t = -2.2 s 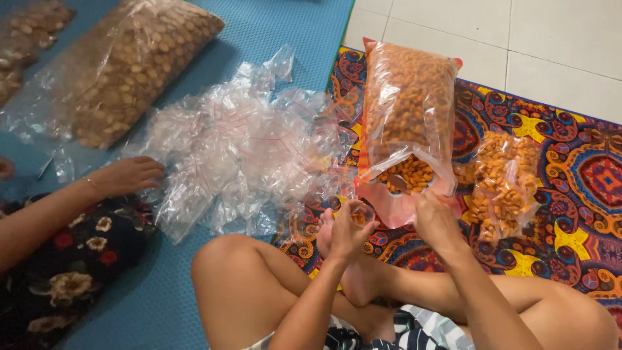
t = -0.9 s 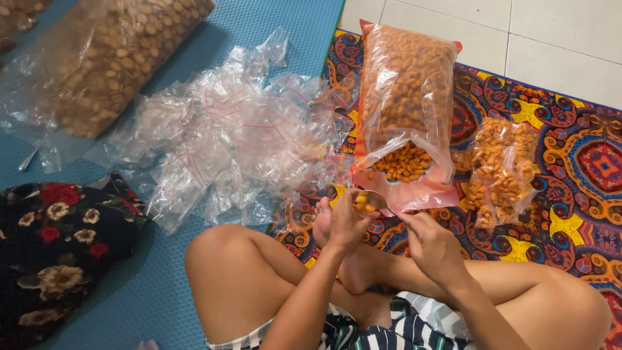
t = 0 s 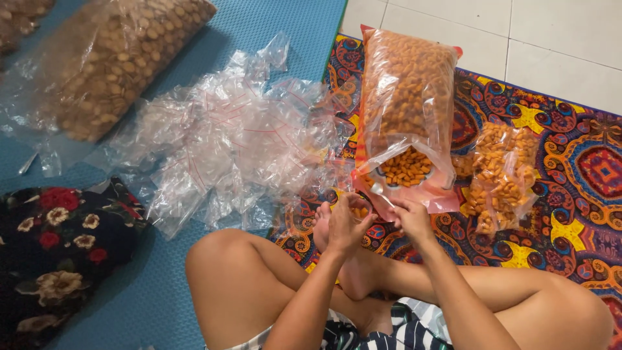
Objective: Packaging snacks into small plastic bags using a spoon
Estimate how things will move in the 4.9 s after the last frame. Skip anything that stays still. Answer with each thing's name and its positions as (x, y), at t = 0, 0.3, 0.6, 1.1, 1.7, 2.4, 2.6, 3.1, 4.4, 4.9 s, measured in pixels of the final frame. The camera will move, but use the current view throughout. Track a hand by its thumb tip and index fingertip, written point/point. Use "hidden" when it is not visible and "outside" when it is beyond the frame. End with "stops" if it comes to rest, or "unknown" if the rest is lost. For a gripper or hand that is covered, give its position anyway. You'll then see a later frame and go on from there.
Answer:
metal spoon: (386, 198) (405, 211) (390, 225) (400, 217) (421, 220) stops
small clear zip bag: (359, 210) (360, 213) (362, 216) (389, 225) (449, 219) (439, 198) (433, 198) (429, 201) (469, 217) (471, 233)
left hand: (377, 217)/(359, 198) (378, 220)/(361, 199) (375, 219)/(360, 202) (400, 225)/(374, 204) (409, 227)/(401, 202) (405, 191)/(399, 189) (401, 189)/(396, 187) (398, 193)/(393, 192) (408, 200)/(408, 198) (405, 215)/(407, 214)
right hand: (395, 208)/(392, 200) (424, 223)/(414, 212) (410, 244)/(395, 220) (381, 243)/(396, 220) (406, 233)/(409, 207) (402, 200)/(402, 193) (403, 194)/(400, 188) (403, 197)/(402, 197) (433, 203)/(425, 209) (423, 222)/(426, 230)

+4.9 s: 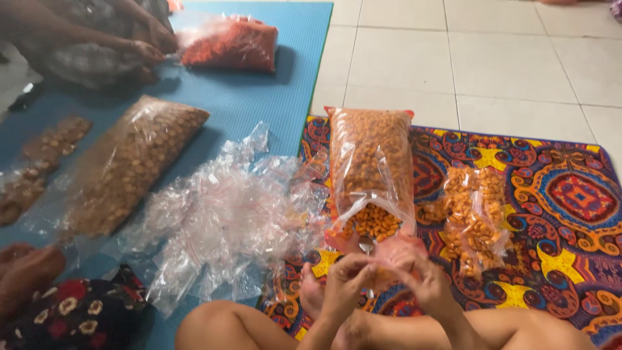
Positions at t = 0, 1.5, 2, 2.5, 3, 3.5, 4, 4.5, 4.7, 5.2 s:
small clear zip bag: (383, 275) (392, 347) (492, 212) (466, 190) (466, 190) (466, 190) hidden hidden hidden hidden
small clear zip bag: hidden hidden hidden (267, 227) (321, 256) (337, 280) (337, 285) (346, 283) (340, 268) (332, 263)
left hand: (375, 266)/(376, 265) (387, 336)/(389, 341) (300, 245)/(288, 226) (270, 232)/(269, 228) (328, 268)/(322, 252) (331, 284)/(327, 268) (339, 310)/(350, 267) (361, 303)/(361, 276) (361, 283)/(353, 258) (352, 270)/(340, 252)
right hand: (392, 270)/(397, 278) outside (499, 196)/(503, 197) (499, 208)/(499, 199) (337, 268)/(327, 264) (352, 278)/(351, 279) (342, 305)/(345, 304) (359, 291)/(338, 280) (364, 265)/(364, 258) (357, 275)/(355, 274)

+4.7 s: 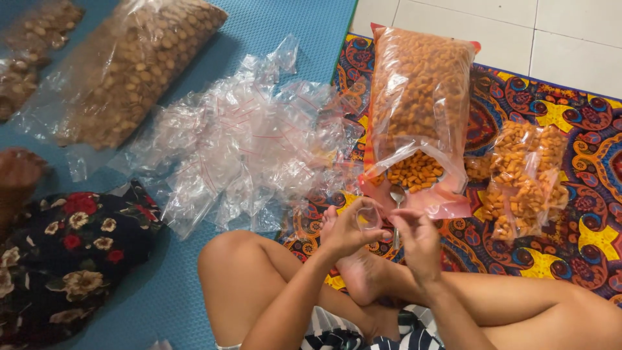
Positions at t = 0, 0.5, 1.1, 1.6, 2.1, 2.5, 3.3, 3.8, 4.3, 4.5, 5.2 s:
metal spoon: (398, 209) (398, 209) (408, 198) (402, 199) (416, 204) (418, 213) (426, 196) (353, 212) (354, 203) (395, 195) (438, 202)
small clear zip bag: (366, 218) (361, 213) (359, 211) (357, 208) (358, 208) (364, 207) (359, 205) (277, 231) (279, 231) (324, 210) (362, 203)
left hand: (389, 236)/(382, 209) (382, 223)/(371, 202) (377, 216)/(367, 191) (375, 214)/(363, 193) (376, 215)/(364, 189) (378, 216)/(370, 189) (377, 212)/(363, 191) (292, 229)/(277, 218) (295, 230)/(278, 219) (344, 211)/(323, 194) (381, 209)/(363, 187)
right hand: (395, 218)/(395, 211) (381, 226)/(377, 224) (416, 217)/(410, 204) (412, 204)/(406, 201) (437, 212)/(433, 209) (457, 213)/(450, 209) (432, 209)/(430, 194) (347, 234)/(339, 217) (352, 222)/(344, 207) (389, 208)/(384, 192) (441, 218)/(436, 208)

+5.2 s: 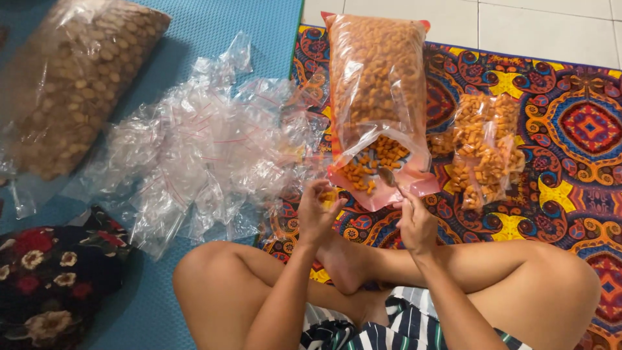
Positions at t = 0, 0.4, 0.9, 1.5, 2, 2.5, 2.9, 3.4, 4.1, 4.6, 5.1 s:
metal spoon: (397, 188) (373, 201) (382, 195) (357, 206) (387, 184) (374, 192) (395, 194) (403, 196) (401, 197) (370, 196) (380, 192)
left hand: (347, 201)/(327, 181) (346, 200)/(327, 182) (347, 203)/(331, 181) (349, 205)/(339, 185) (351, 202)/(335, 182) (350, 199)/(332, 175) (350, 203)/(335, 175) (353, 203)/(338, 171) (348, 202)/(339, 168) (352, 201)/(331, 168) (350, 202)/(328, 170)
right hand: (407, 201)/(402, 191) (390, 212)/(387, 206) (403, 206)/(397, 199) (375, 221)/(367, 212) (401, 200)/(396, 189) (393, 199)/(391, 197) (416, 203)/(409, 196) (429, 202)/(421, 195) (431, 202)/(419, 196) (387, 214)/(379, 206) (390, 201)/(388, 194)

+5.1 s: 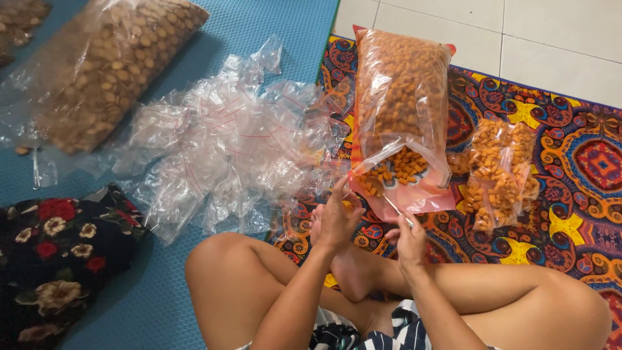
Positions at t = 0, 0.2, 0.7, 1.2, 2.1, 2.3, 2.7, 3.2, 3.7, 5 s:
metal spoon: (393, 205) (381, 204) (406, 208) (375, 217) (385, 206) (394, 208) (410, 210) (373, 216) (398, 183) (398, 213)
right hand: (402, 215)/(400, 207) (399, 215)/(394, 211) (435, 221)/(428, 212) (389, 241)/(382, 227) (401, 214)/(396, 210) (414, 217)/(407, 210) (442, 220)/(431, 212) (386, 235)/(379, 223) (408, 200)/(408, 187) (429, 220)/(422, 218)

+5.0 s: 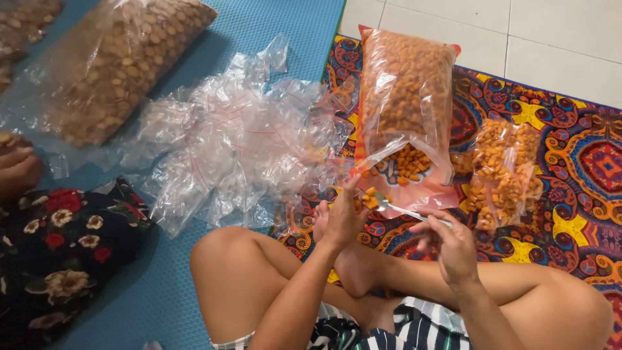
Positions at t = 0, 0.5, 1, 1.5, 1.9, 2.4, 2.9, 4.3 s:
metal spoon: (400, 210) (373, 218) (399, 212) (516, 201) stops
small clear zip bag: (361, 203) (361, 208) (361, 205) (402, 202) (419, 194) (403, 201) (403, 204) (415, 211)
left hand: (365, 211)/(359, 177) (365, 211)/(359, 177) (377, 206)/(356, 174) (428, 207)/(394, 171) (415, 193)/(408, 177) (403, 193)/(398, 187) (404, 193)/(397, 195) (412, 202)/(412, 198)
right hand: (431, 218)/(424, 216) (387, 242)/(380, 231) (403, 235)/(396, 217) (393, 216)/(404, 192) (416, 200)/(416, 178) (407, 194)/(409, 191) (405, 194)/(403, 187) (429, 206)/(429, 203)

